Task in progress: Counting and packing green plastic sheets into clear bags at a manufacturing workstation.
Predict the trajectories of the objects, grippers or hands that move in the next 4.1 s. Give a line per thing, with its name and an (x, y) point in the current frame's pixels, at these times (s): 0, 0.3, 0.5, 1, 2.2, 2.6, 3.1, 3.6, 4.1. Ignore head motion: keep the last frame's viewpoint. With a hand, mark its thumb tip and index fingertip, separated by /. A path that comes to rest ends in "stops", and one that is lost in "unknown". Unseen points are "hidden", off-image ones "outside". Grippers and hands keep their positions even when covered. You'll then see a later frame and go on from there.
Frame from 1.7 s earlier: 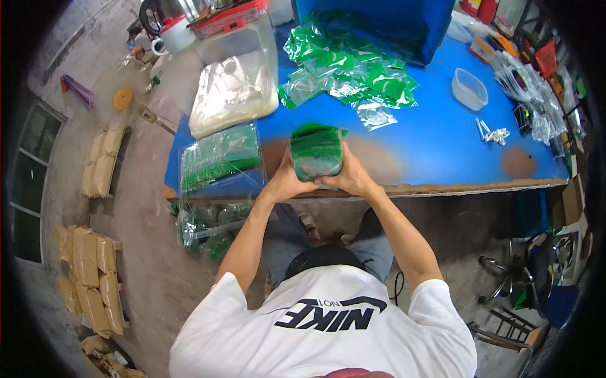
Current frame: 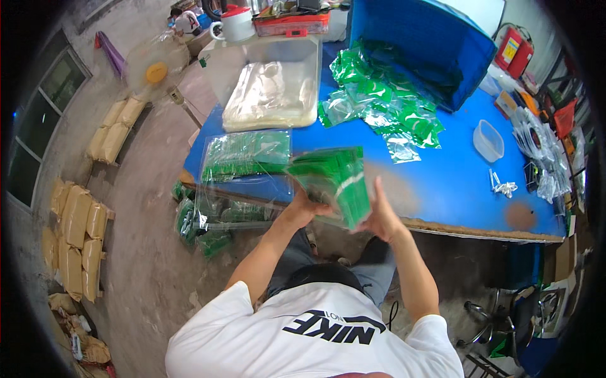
stack of green plastic sheets: (333, 184) (331, 214) (337, 216) (371, 175) (365, 203) (354, 197) (304, 163) (306, 155) (319, 156)
clear bag with green sheets: (246, 166) (246, 166) (246, 166) (246, 166) (288, 181) (285, 181) (296, 194) (303, 191) (308, 193)
left hand: (329, 207)/(326, 176) (323, 217)/(323, 175) (308, 204)/(312, 180) (257, 219)/(250, 187) (328, 178)/(326, 171) (344, 175)/(342, 172) (283, 142)/(267, 129) (266, 149)/(269, 138) (288, 163)/(289, 141)
right hand: (376, 177)/(346, 191) (362, 215)/(330, 215) (344, 227)/(353, 196) (363, 200)/(397, 162) (370, 208)/(388, 183) (347, 195)/(351, 182) (311, 169)/(311, 169) (301, 168)/(318, 151) (302, 196)/(330, 165)

